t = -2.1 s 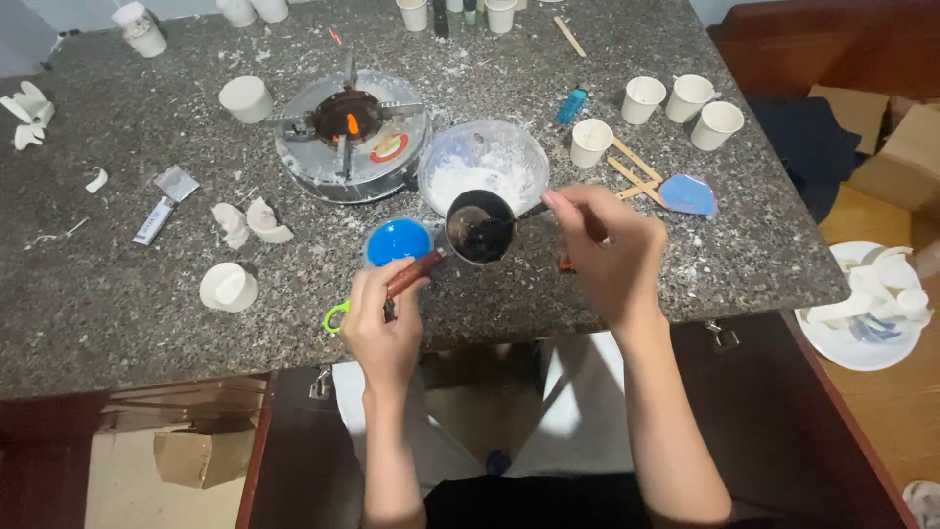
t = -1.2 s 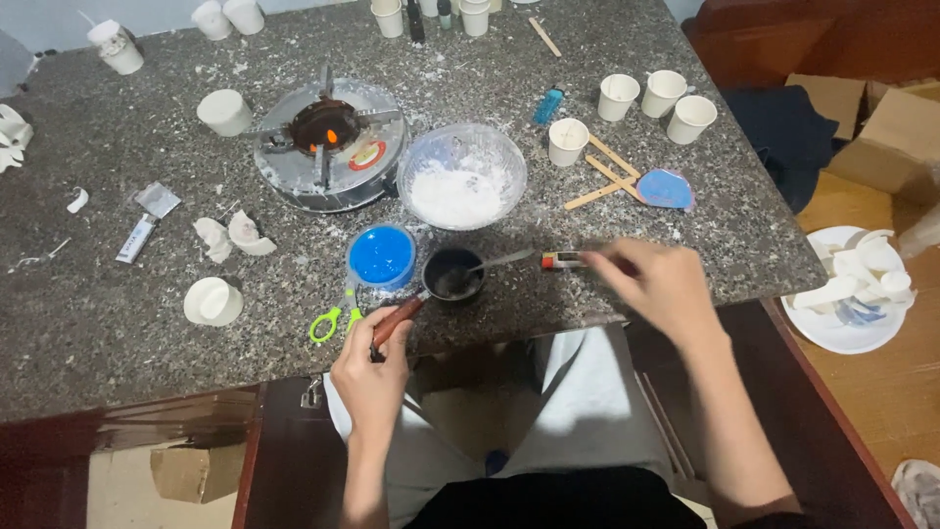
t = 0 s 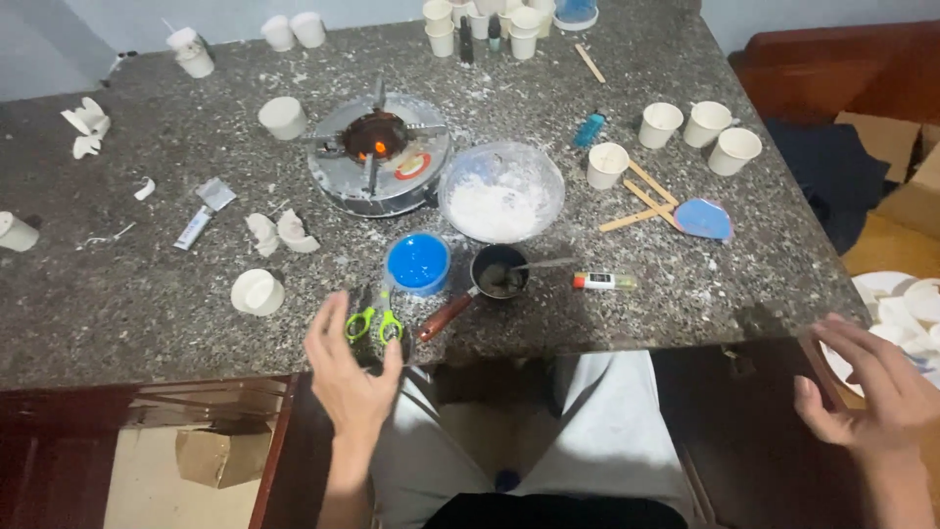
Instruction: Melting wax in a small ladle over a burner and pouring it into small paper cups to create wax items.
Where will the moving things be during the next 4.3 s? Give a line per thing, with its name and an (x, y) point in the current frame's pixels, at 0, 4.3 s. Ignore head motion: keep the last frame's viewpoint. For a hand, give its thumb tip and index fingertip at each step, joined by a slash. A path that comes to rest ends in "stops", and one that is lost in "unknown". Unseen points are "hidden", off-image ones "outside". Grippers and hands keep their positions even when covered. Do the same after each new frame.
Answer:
right hand: (807, 367)/(821, 330) outside

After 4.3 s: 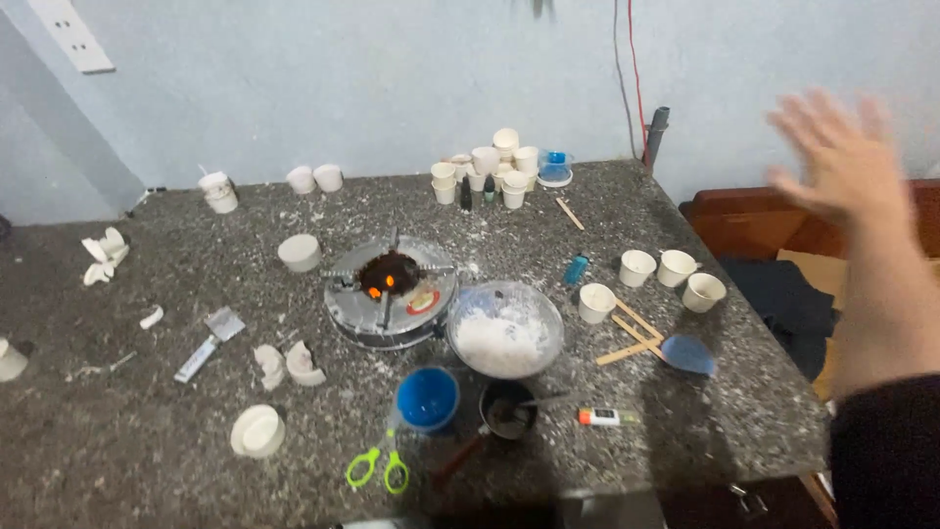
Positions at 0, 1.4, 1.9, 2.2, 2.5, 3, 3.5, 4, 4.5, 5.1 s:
white paper cup: (505, 141) (500, 141) (518, 128) (535, 115) (555, 257) outside outside outside (662, 488) (481, 484)
right hand: (763, 174)/(768, 110) (493, 149)/(511, 134) unknown

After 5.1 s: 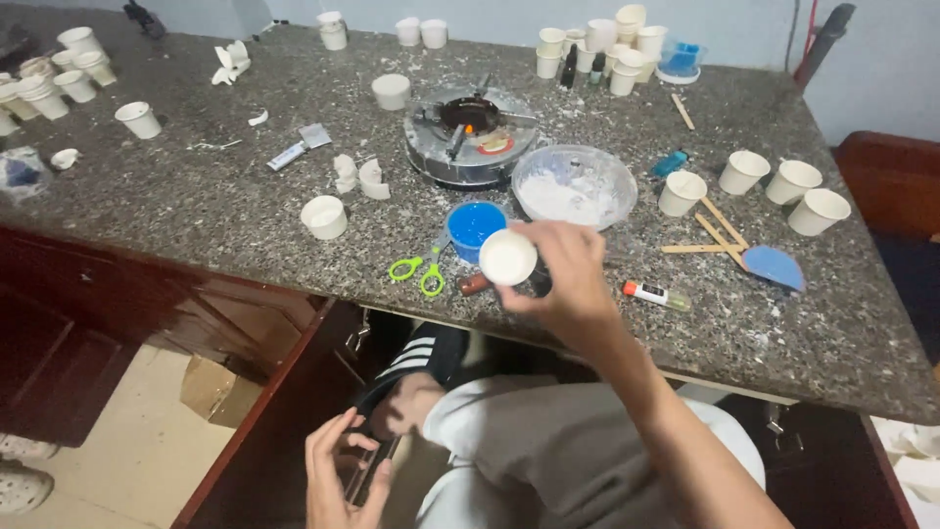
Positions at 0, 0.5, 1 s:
white paper cup: (508, 259) (552, 297) (781, 255)
left hand: (382, 461)/(352, 411) (407, 430)/(376, 377) (496, 485)/(532, 493)
right hand: (503, 285)/(514, 235) (550, 323)/(559, 269) (779, 267)/(822, 242)

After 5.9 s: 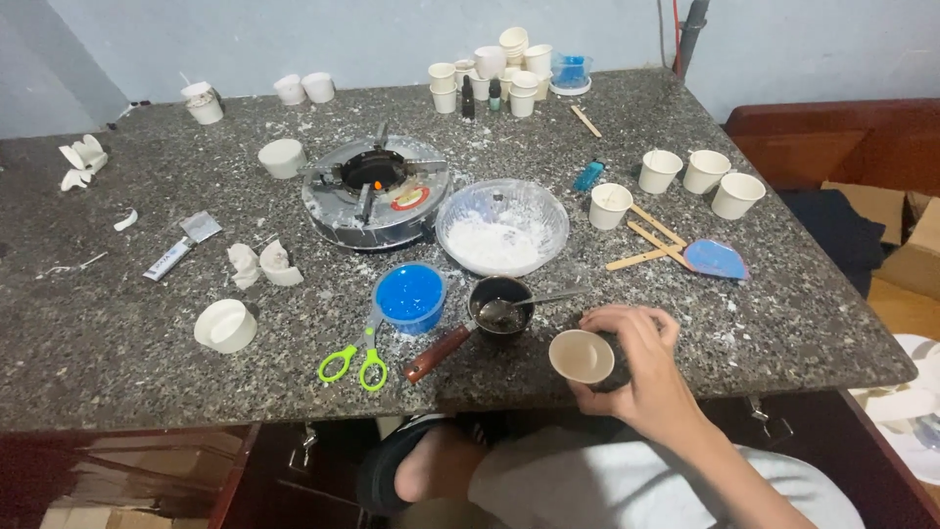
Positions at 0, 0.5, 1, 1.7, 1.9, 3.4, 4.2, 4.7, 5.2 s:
white paper cup: (582, 359) (587, 344) (566, 359) (543, 344) (518, 347) (495, 345) (486, 351) (484, 348) (469, 352)
right hand: (574, 392)/(589, 331) (576, 377)/(595, 320) (558, 389)/(577, 331) (529, 375)/(550, 313) (507, 374)/(528, 316) (484, 368)/(495, 327) (467, 386)/(486, 314) (474, 374)/(484, 317) (463, 388)/(481, 308)

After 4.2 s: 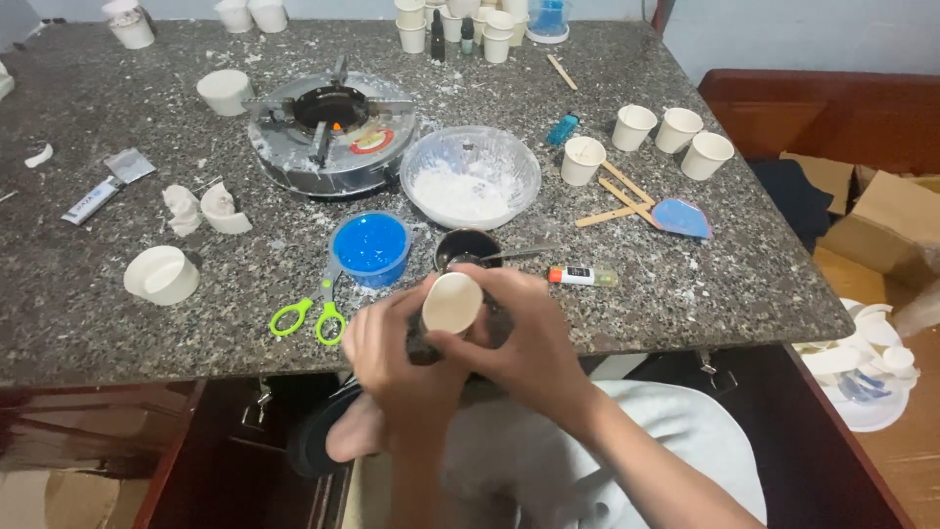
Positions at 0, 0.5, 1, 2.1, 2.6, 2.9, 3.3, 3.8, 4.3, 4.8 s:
white paper cup: (451, 306) (449, 302) (433, 306) (448, 305) (470, 300) (454, 302) (457, 304) (454, 306) (456, 298) (469, 283)
left hand: (437, 323)/(431, 295) (444, 313)/(419, 276) (432, 320)/(416, 284) (442, 320)/(437, 289) (477, 310)/(442, 262) (457, 314)/(444, 273) (471, 302)/(442, 275) (448, 323)/(436, 279) (476, 301)/(429, 261) (491, 294)/(427, 254)
right hand: (431, 342)/(453, 268) (438, 330)/(450, 271) (426, 344)/(447, 261) (430, 344)/(460, 273) (449, 312)/(489, 284) (433, 338)/(469, 270) (435, 336)/(460, 272) (438, 341)/(459, 264) (449, 320)/(468, 272) (460, 314)/(480, 260)

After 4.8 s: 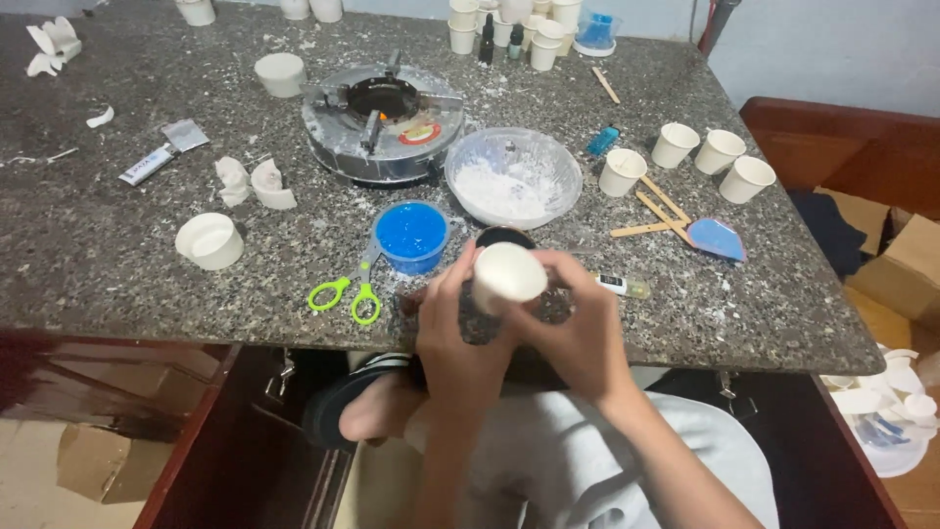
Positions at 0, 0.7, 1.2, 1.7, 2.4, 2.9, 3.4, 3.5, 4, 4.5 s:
small black ladle with wooden handle: (502, 240) (502, 240) (502, 240) (502, 240) (497, 263) (481, 250) (470, 256) (469, 260) (488, 264) (468, 260)
white paper cup: (507, 278) (536, 310) (505, 310) (538, 291) (550, 305) (528, 312) (507, 305) (508, 306) (522, 313) (534, 305)
left hand: (528, 291)/(471, 245) (557, 339)/(527, 273) (506, 308)/(493, 307) (470, 316)/(464, 306) (441, 293)/(440, 284) (421, 293)/(424, 279) (406, 296)/(406, 282) (405, 297)/(405, 284) (427, 300)/(427, 290) (426, 303)/(413, 285)
right hand: (494, 307)/(519, 257) (496, 318)/(495, 289) (470, 326)/(481, 275) (523, 320)/(535, 277) (545, 333)/(552, 289) (534, 344)/(543, 325) (521, 332)/(521, 313) (523, 330)/(526, 319) (539, 332)/(538, 310) (554, 324)/(554, 310)

